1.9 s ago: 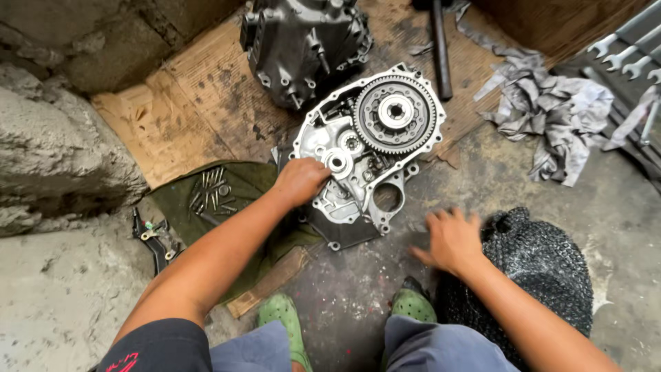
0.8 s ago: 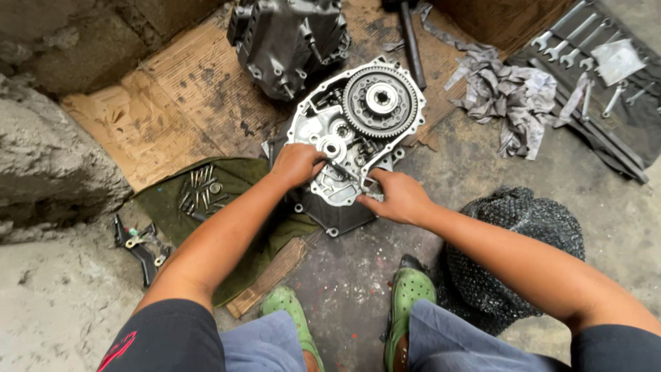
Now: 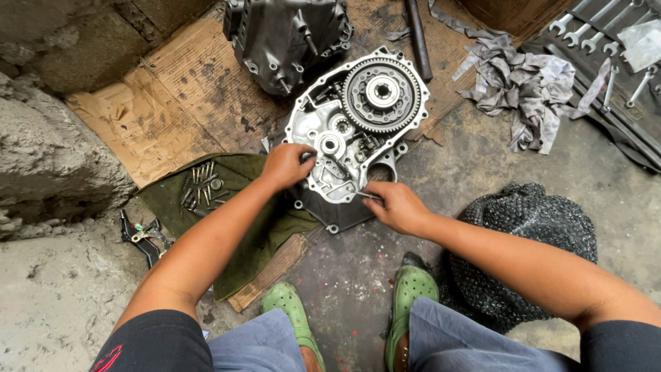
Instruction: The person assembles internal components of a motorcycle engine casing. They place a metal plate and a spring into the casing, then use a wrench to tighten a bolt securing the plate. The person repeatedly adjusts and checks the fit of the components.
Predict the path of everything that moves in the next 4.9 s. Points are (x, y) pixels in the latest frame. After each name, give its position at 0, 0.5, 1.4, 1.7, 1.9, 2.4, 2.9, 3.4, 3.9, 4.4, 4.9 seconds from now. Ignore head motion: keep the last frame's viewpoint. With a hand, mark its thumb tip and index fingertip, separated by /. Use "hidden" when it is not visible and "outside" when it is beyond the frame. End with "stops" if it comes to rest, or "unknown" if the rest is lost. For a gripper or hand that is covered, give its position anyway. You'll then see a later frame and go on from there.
metal plate with forked lever: (333, 162) (309, 170) (312, 170) (314, 169) (314, 171) (310, 166) (300, 164) (303, 166) (308, 166) (315, 161) (331, 149)
small silver combination wrench: (371, 196) (346, 205) (351, 204) (362, 197) (361, 199) (331, 169) (329, 155) (329, 172) (334, 172) (326, 147) (342, 124)
left hand: (312, 160)/(312, 154) (294, 167)/(300, 159) (294, 169)/(300, 162) (295, 170)/(301, 162) (297, 169)/(303, 162) (299, 172)/(304, 163) (291, 171)/(297, 165) (294, 170)/(278, 173) (297, 174)/(286, 169) (306, 168)/(304, 162) (327, 150)/(320, 146)
right hand: (367, 200)/(365, 192) (341, 211)/(336, 199) (348, 212)/(348, 201) (358, 205)/(354, 194) (354, 206)/(354, 197) (317, 175)/(325, 168) (317, 164)/(327, 155) (319, 181)/(321, 166) (322, 177)/(321, 163) (317, 156)/(323, 162) (332, 131)/(332, 130)

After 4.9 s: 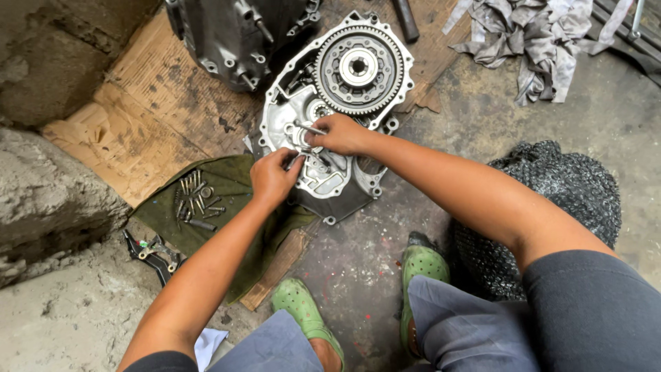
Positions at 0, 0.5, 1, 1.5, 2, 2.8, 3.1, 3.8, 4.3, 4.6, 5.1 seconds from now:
metal plate with forked lever: (308, 155) (272, 157) (280, 204) (285, 221) (234, 186) (196, 167) (119, 201) (77, 274) (82, 296) (150, 288) (203, 261)
small silver combination wrench: (313, 130) (295, 136) (298, 151) (324, 150) (318, 142) (361, 90) (329, 112) (311, 192) (314, 218) (329, 246) (369, 251)
left hand: (303, 158)/(295, 154) (274, 166)/(257, 170) (252, 244)/(246, 243) (284, 247)/(279, 253) (221, 209)/(229, 218) (182, 169)/(180, 186) (104, 207)/(108, 224) (57, 292)/(64, 305) (63, 320)/(72, 326) (135, 303)/(140, 306) (190, 273)/(187, 278)
right hand: (302, 141)/(304, 137) (279, 161)/(291, 148) (267, 197)/(279, 183) (274, 216)/(276, 201) (260, 212)/(275, 197) (319, 96)/(331, 96) (281, 125)/(295, 126) (260, 225)/(272, 218) (275, 264)/(286, 251) (297, 287)/(298, 270) (354, 281)/(348, 262)

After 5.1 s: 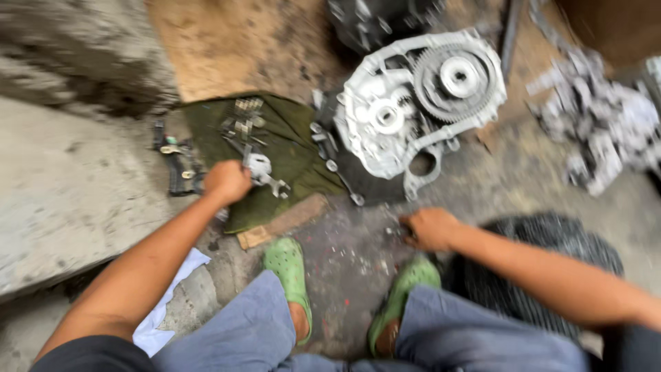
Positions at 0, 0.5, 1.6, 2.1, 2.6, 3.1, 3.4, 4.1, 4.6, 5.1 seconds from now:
small silver combination wrench: (401, 231) (414, 242) (305, 188) (298, 175) stops
open silver engine casing with large gear: (410, 109) (410, 109) (410, 109) (410, 109) (415, 102) (417, 106) (435, 111) (468, 141) (444, 134) (445, 132)
left hand: (249, 170)/(241, 175) (261, 163)/(249, 163) (257, 185)/(259, 179) (314, 136)/(310, 138) (357, 105)/(354, 119) (366, 103)/(362, 113) (391, 114)/(400, 124) (434, 188)/(438, 198) (398, 166)/(403, 175) (409, 163)/(412, 169)
right hand: (405, 240)/(402, 223) (438, 249)/(436, 233) (325, 201)/(317, 177) (409, 192)/(415, 178) (420, 157)/(435, 147) (417, 168)/(438, 152) (456, 173)/(461, 157) (525, 196)/(535, 195) (485, 198)/(494, 192) (468, 178)/(481, 171)

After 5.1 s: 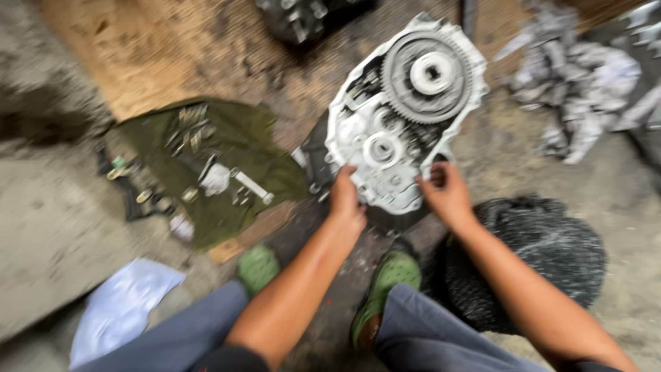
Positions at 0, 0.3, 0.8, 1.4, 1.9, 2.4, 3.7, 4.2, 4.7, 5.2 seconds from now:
metal plate with forked lever: (215, 179) (215, 179) (215, 179) (215, 179) (215, 179) (215, 174) (407, 163) (392, 148) (376, 159) (375, 160)
left hand: (353, 167)/(360, 170) (330, 158)/(337, 162) (321, 177)/(328, 173) (144, 231)/(144, 229) (198, 242)/(193, 235) (222, 203)/(227, 188) (398, 177)/(402, 165) (371, 175)/(373, 160) (356, 168)/(359, 151) (354, 175)/(354, 159)
right hand: (416, 178)/(430, 168) (408, 180)/(411, 175) (385, 153)/(393, 150) (249, 218)/(247, 209) (295, 211)/(297, 204) (260, 252)/(263, 241) (390, 182)/(395, 173) (403, 165)/(407, 158) (394, 178)/(400, 171) (397, 181)/(399, 169)

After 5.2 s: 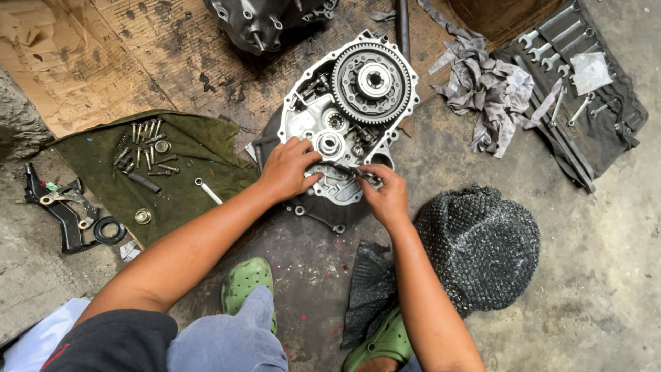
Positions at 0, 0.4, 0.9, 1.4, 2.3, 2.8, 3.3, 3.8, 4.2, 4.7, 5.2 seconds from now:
metal plate with forked lever: (337, 166) (337, 166) (338, 168) (338, 162) (334, 164) (336, 162) (337, 160) (345, 160) (346, 156) (347, 168) (343, 163)
left hand: (320, 177)/(318, 161) (320, 176)/(317, 160) (321, 176)/(319, 160) (320, 174)/(318, 156) (317, 173)/(316, 159) (318, 172)/(317, 157) (318, 171)/(317, 157) (324, 167)/(321, 157) (325, 158)/(328, 151) stops
right hand: (360, 179)/(361, 168) (363, 182)/(370, 173) (370, 184)/(378, 178) (359, 175)/(366, 164) (351, 175)/(356, 164) (357, 177)/(359, 164) (366, 178)/(366, 157) (343, 180)/(341, 173) (368, 188)/(375, 177) (369, 181)/(378, 175) (347, 168)/(354, 162)

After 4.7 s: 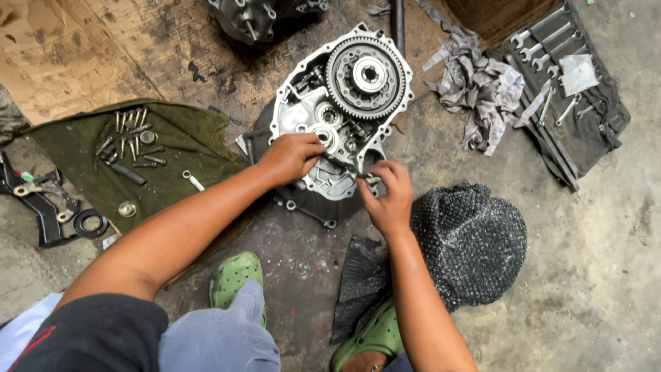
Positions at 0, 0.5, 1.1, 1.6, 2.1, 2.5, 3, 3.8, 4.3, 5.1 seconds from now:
metal plate with forked lever: (339, 164) (335, 158) (336, 159) (335, 156) (329, 158) (330, 155) (331, 152) (332, 146) (332, 144) (331, 151)
right hand: (360, 178)/(371, 172) (339, 164)/(347, 158) (347, 168)/(352, 161) (353, 167)/(354, 159) (348, 164)/(348, 158) (346, 163)/(347, 159) (349, 162)/(350, 156) (348, 156)/(349, 149) stops

